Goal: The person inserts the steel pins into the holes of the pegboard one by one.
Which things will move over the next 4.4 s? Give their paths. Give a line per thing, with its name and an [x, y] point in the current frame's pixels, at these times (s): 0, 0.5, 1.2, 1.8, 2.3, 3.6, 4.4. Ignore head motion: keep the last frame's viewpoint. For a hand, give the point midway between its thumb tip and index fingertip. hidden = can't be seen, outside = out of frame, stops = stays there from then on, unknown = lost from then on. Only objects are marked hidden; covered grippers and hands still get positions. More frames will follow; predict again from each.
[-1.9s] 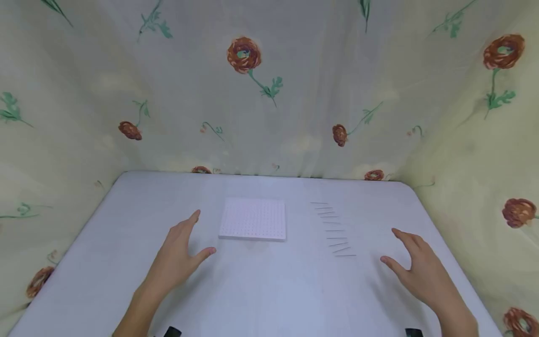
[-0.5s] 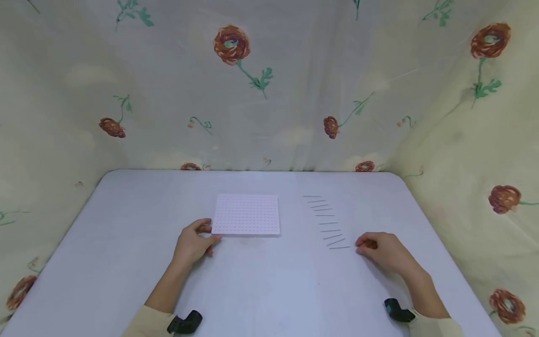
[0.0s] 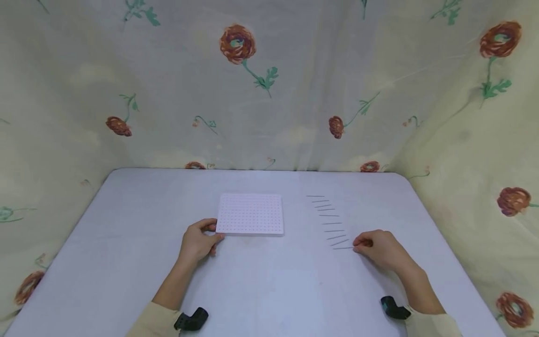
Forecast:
steel pin: [344, 248] [342, 249] [339, 239] [340, 228] [337, 227] [295, 211] [235, 214]
right hand: [354, 244] [351, 244] [354, 245] [347, 224] [347, 214] [301, 196] [245, 199]

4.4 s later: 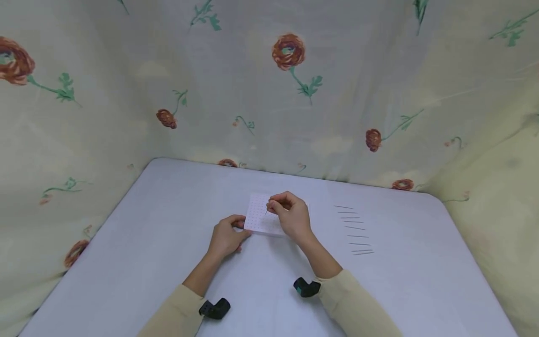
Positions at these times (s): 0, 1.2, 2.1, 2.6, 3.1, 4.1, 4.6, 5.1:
steel pin: [264, 213] [247, 221] stops
right hand: [275, 200] [255, 212] [254, 215] [254, 215] [259, 209] [323, 204] [363, 215] [387, 229]

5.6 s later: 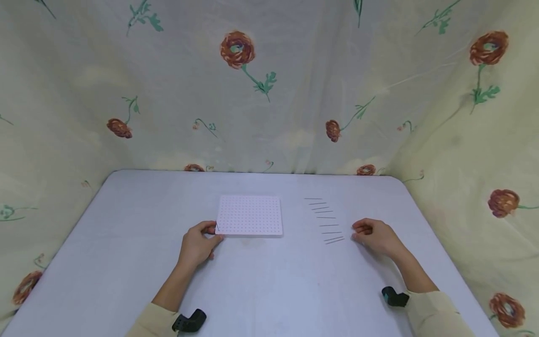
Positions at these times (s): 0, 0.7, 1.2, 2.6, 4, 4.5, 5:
steel pin: [335, 242] [335, 242] [334, 242] [341, 226] [289, 208] [253, 206] [232, 212]
right hand: [354, 229] [348, 235] [343, 237] [346, 227] [298, 191] [263, 190] [239, 198]

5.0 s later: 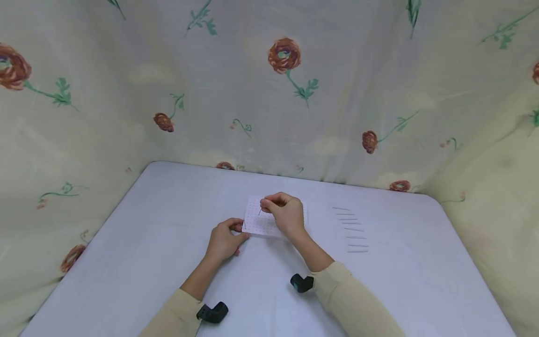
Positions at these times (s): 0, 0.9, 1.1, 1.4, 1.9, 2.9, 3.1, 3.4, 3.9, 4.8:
steel pin: [260, 213] [251, 221] stops
right hand: [269, 199] [257, 214] [257, 215] [257, 217] [280, 208] [362, 218] [375, 226] [383, 238] [376, 251] [367, 248]

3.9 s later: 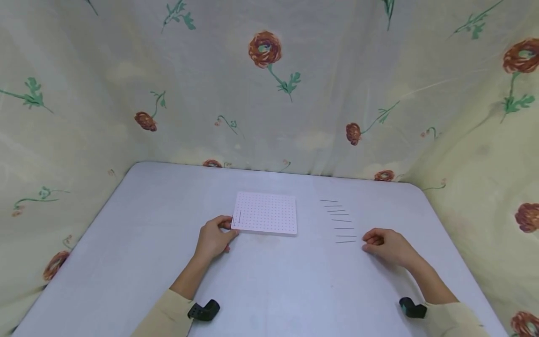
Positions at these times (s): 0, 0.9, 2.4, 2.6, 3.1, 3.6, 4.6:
steel pin: [346, 242] [345, 242] [357, 220] [352, 215] [342, 210] [333, 209] [269, 208]
right hand: [363, 240] [354, 238] [359, 218] [357, 212] [351, 205] [338, 198] [278, 195]

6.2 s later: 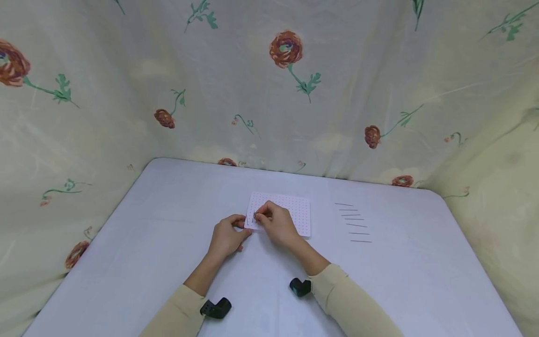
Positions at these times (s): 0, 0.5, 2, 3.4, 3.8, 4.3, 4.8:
right hand: [263, 213] [266, 214] [370, 219] [380, 242] [376, 241] [367, 238] [365, 239]

